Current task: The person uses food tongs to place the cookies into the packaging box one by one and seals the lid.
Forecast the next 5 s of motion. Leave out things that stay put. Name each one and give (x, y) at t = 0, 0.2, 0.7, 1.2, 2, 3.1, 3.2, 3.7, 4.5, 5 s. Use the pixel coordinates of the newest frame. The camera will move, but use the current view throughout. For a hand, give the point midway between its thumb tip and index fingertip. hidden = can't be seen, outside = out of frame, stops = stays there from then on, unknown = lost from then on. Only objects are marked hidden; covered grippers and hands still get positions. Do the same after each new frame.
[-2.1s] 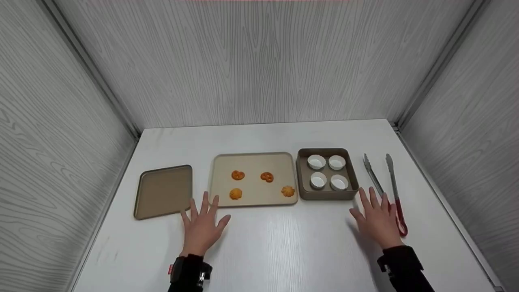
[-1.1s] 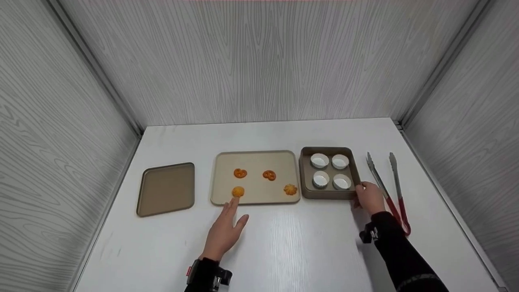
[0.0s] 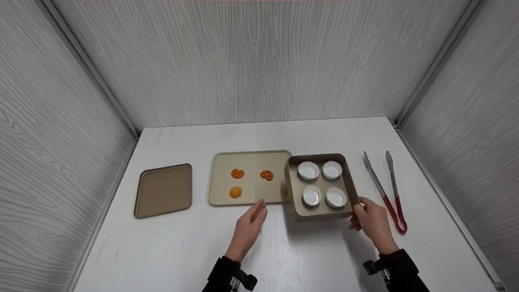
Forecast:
deep square box with foil cups: (322, 187) (310, 193) (287, 209) (279, 219) (280, 233) (279, 238) stops
metal tongs with red handles: (387, 190) (387, 190) (387, 190) (387, 190) (387, 190) (387, 190) (388, 190) (387, 189) (382, 182) (335, 182)
left hand: (261, 200) (259, 195) (251, 195) (241, 206) (241, 218) stops
right hand: (351, 198) (340, 203) (319, 217) (310, 228) (338, 210) (386, 193) (385, 195) (384, 192) (381, 185) (342, 189)

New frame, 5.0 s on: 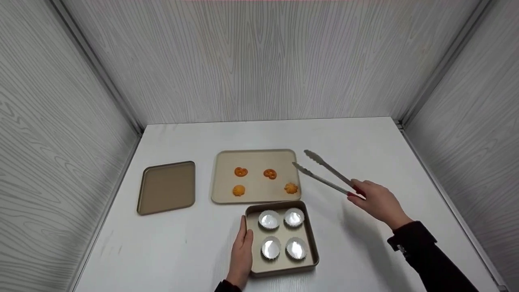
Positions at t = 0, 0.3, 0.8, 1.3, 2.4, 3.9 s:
metal tongs with red handles: (339, 182) (331, 189) (328, 192) (328, 193) (330, 191) (335, 192)
right hand: (346, 189) (341, 197) (338, 198) (337, 198) (339, 196) (346, 197)

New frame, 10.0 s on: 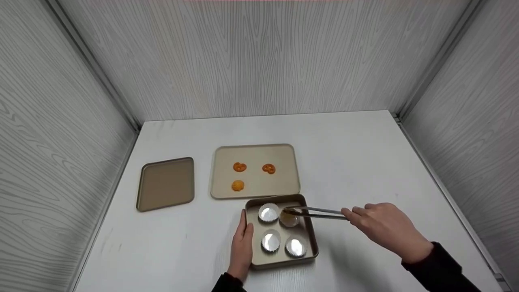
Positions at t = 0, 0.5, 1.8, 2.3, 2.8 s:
metal tongs with red handles: (337, 215) (340, 218) (331, 183) (324, 181) (316, 181)
right hand: (347, 212) (349, 215) (338, 187) (329, 186) (322, 187)

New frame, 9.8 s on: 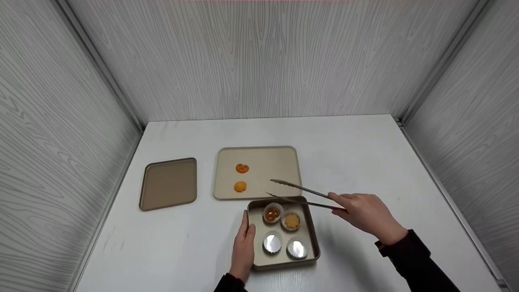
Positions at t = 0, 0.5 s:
metal tongs with red handles: (322, 200) (307, 193)
right hand: (327, 201) (312, 194)

